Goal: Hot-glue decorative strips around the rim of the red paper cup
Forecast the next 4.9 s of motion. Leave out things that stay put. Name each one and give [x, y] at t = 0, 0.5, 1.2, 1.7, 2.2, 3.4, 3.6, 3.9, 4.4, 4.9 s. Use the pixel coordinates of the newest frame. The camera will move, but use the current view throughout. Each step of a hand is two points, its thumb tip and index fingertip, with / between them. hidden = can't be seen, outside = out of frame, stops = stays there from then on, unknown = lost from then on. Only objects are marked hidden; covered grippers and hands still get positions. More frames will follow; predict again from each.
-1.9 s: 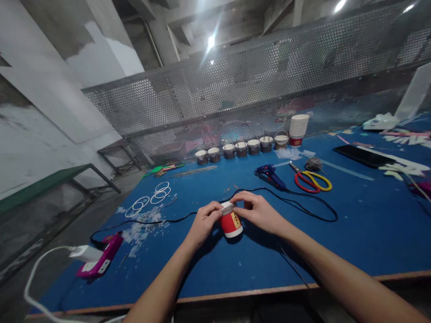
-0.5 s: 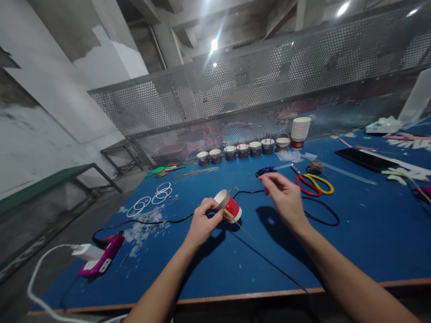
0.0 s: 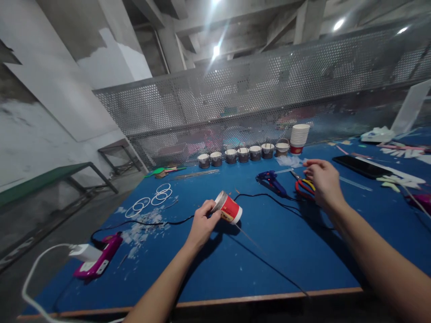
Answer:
red paper cup: [229, 208] [230, 210] [222, 203] [221, 202] [222, 203] [225, 206] stops
blue hot glue gun: [269, 179] [268, 177] [250, 193] [247, 205] [246, 207] [252, 203] [252, 206] [254, 203] [255, 204] [252, 211]
thin grey-brown decorative strip: [251, 240] [253, 242] [242, 230] [243, 230] [243, 232] [249, 241] stops

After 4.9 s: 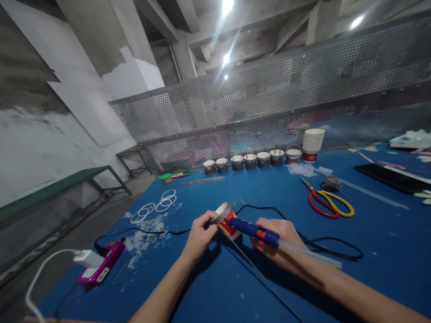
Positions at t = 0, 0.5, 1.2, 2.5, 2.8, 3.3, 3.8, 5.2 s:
red paper cup: [227, 221] [226, 223] [227, 223] [228, 220] [230, 221] [232, 220] [245, 216] [279, 232]
blue hot glue gun: [255, 231] [257, 224] [258, 222] hidden [282, 186] [289, 192] stops
thin grey-brown decorative strip: [251, 262] [250, 263] [250, 266] [257, 269] [264, 275] [266, 274] [288, 276] [319, 277]
left hand: [219, 225]/[221, 227] [217, 226]/[218, 223] [217, 225]/[217, 224] [218, 222]/[219, 221] [222, 222]/[223, 223] [226, 221]/[227, 221] [242, 219]/[245, 220] [275, 226]/[278, 228]

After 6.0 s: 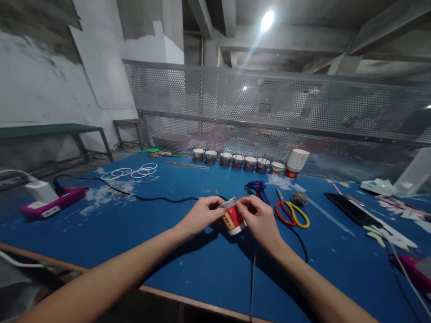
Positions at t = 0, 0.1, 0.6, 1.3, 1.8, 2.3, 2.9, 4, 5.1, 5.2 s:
red paper cup: [232, 217] [232, 217] [231, 214] [230, 214] [229, 217] [229, 214] [232, 215] [227, 206] [229, 203] [230, 203]
blue hot glue gun: [257, 188] [257, 188] [257, 188] [257, 188] [257, 188] [257, 188] [257, 188] [257, 188] [251, 219] [249, 219]
thin grey-brown decorative strip: [254, 263] [254, 262] [254, 263] [255, 262] [251, 262] [251, 263] [250, 263] [236, 254] [241, 262] [241, 262]
left hand: [225, 212]/[227, 215] [225, 212]/[226, 215] [228, 207]/[225, 215] [223, 208]/[224, 213] [227, 209]/[227, 211] [224, 213]/[225, 216] [225, 211]/[226, 214] [219, 207]/[218, 209] [224, 204]/[221, 206] [225, 205]/[222, 206]
right hand: [238, 204]/[236, 209] [238, 204]/[235, 209] [238, 205]/[236, 210] [238, 205]/[235, 210] [237, 206]/[234, 212] [237, 206]/[234, 211] [236, 207]/[234, 213] [254, 194]/[256, 193] [246, 224]/[249, 229] [245, 223]/[247, 228]

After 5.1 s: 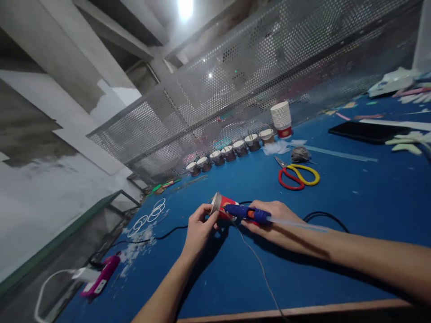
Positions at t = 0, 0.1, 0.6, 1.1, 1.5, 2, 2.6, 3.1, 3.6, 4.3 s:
blue hot glue gun: [248, 214] [247, 213] [246, 217] [246, 217] [246, 217] [245, 223] [248, 213] [249, 207] [246, 218] [249, 216]
right hand: [243, 222]/[251, 224] [243, 221]/[249, 223] [244, 225]/[247, 226] [246, 225]/[248, 222] [246, 225]/[250, 225] [246, 231]/[248, 227] [243, 222]/[254, 225] [243, 216]/[254, 221] [241, 225]/[247, 227] [246, 223]/[255, 225]

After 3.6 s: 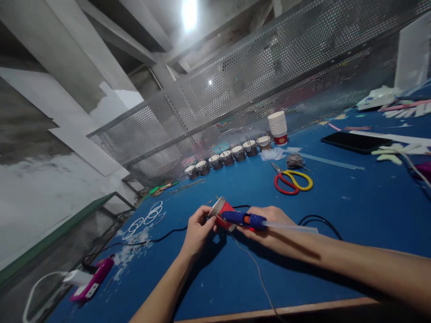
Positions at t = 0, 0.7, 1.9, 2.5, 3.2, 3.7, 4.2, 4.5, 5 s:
red paper cup: [224, 214] [224, 215] [217, 213] [217, 209] [219, 212] [223, 220] [223, 224] stops
blue hot glue gun: [244, 220] [246, 218] [249, 179] [248, 186] stops
thin grey-brown decorative strip: [254, 259] [253, 259] [244, 268] [245, 266] [267, 269] [270, 270] [270, 268] [269, 267] [272, 272]
left hand: [218, 217]/[216, 218] [216, 218]/[215, 219] [208, 212]/[207, 213] [209, 215]/[208, 213] [216, 218]/[218, 218] [216, 220]/[217, 218] [212, 216]/[217, 218] [211, 219]/[215, 220] [211, 224]/[217, 224]
right hand: [239, 227]/[244, 229] [243, 225]/[251, 228] [245, 184]/[250, 191] [239, 213]/[243, 206] [225, 212]/[224, 215] [227, 210]/[226, 214] [227, 209]/[226, 213] [228, 211]/[222, 207] [230, 216]/[223, 215]

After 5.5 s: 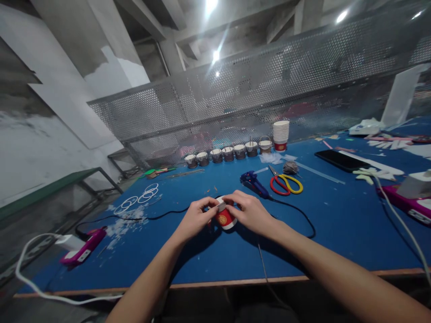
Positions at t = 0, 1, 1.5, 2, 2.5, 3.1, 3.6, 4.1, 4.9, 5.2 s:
red paper cup: [226, 214] [228, 210] [228, 208] [220, 195] [223, 197] [215, 193] stops
blue hot glue gun: [252, 181] [252, 181] [252, 181] [252, 181] [249, 178] [235, 199] stops
thin grey-brown decorative strip: [261, 255] [262, 255] [261, 254] [244, 245] [243, 245] [238, 241] [239, 241] [239, 243] stops
left hand: [221, 208]/[221, 211] [221, 213]/[221, 214] [222, 209]/[219, 211] [213, 202]/[212, 203] [216, 203]/[215, 204] [212, 200]/[212, 202] stops
right hand: [227, 206]/[220, 204] [229, 203]/[224, 203] [231, 199]/[227, 199] [269, 170]/[268, 163] [249, 186]/[249, 187] [230, 203]/[238, 209] [233, 207]/[239, 211] [233, 203]/[239, 209] unknown

